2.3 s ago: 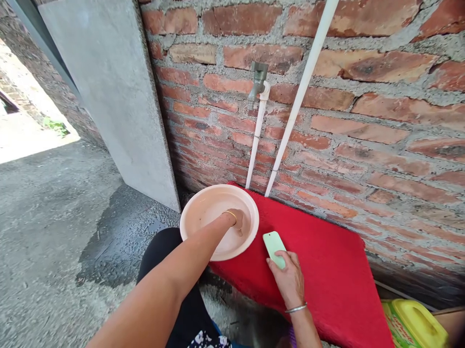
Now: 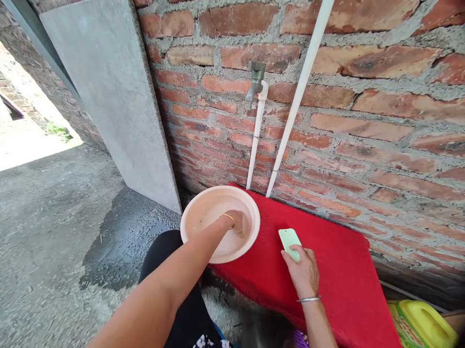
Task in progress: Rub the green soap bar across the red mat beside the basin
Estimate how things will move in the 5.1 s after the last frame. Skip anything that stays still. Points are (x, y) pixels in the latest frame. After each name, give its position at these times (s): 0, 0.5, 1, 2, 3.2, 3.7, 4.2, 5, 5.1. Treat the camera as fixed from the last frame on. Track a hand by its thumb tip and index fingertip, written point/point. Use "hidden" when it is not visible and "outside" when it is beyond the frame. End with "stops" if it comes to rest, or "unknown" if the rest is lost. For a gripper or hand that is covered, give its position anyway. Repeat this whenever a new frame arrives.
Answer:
pale green soap bar: (291, 245) (278, 240) (273, 235) (295, 257) (304, 260) (304, 260) (304, 259) (302, 256) (283, 253)
right hand: (284, 250)/(288, 249) (272, 247)/(275, 245) (268, 243)/(270, 240) (289, 264)/(292, 263) (296, 264)/(300, 263) (296, 265)/(301, 263) (296, 265)/(301, 263) (294, 261)/(299, 261) (278, 261)/(281, 259)

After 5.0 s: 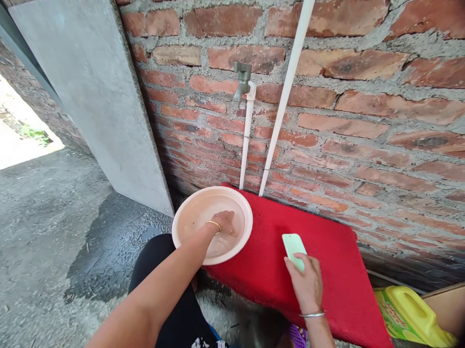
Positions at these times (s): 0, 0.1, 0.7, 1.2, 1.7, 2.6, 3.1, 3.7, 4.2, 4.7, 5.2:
pale green soap bar: (295, 251) (277, 250) (277, 247) (294, 251) (280, 251) stops
right hand: (287, 257)/(292, 256) (271, 258)/(275, 256) (271, 254)/(274, 253) (287, 256)/(292, 256) (273, 259)/(277, 257) stops

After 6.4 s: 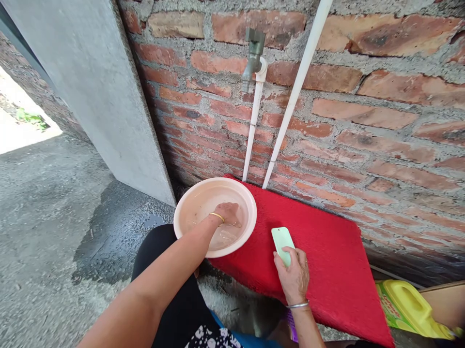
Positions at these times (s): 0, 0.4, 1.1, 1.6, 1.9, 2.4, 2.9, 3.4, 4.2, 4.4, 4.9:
pale green soap bar: (284, 246) (284, 245) (284, 245) (284, 245) (284, 245) (284, 246) (284, 245) (317, 254) (324, 256) (296, 245) (324, 254)
right hand: (276, 253)/(282, 250) (276, 253)/(282, 250) (277, 253)/(283, 250) (277, 253)/(283, 250) (277, 253)/(282, 250) (277, 253)/(282, 250) (277, 253)/(282, 250) (308, 257)/(315, 258) (313, 258)/(319, 259) (289, 253)/(295, 251) (312, 254)/(319, 255)

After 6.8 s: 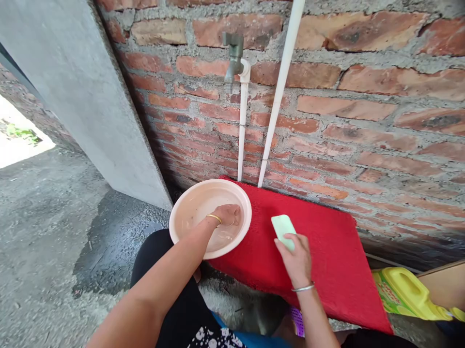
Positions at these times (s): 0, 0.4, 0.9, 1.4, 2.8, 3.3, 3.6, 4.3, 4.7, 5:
pale green soap bar: (285, 232) (293, 231) (260, 230) (286, 230) (290, 232) (270, 229) (271, 231) (272, 231) (271, 232) (278, 230)
right hand: (278, 239)/(283, 237) (287, 236)/(291, 237) (258, 239)/(259, 236) (279, 236)/(283, 236) (282, 236)/(286, 237) (264, 237)/(267, 236) (266, 238)/(269, 237) (266, 239)/(269, 238) (265, 240)/(269, 238) (273, 237)/(277, 237)

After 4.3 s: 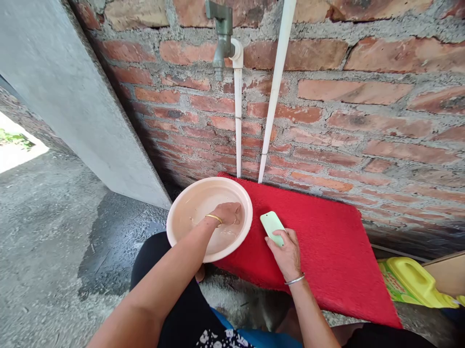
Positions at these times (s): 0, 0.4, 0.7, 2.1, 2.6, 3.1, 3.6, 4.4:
pale green soap bar: (274, 228) (273, 229) (281, 227) (275, 231) (286, 234) (288, 234) (283, 235) (272, 234)
right hand: (268, 237)/(272, 235) (268, 238)/(271, 235) (276, 235)/(280, 234) (270, 240)/(273, 237) (280, 241)/(285, 240) (281, 242)/(286, 240) (277, 243)/(280, 241) (269, 243)/(272, 240)

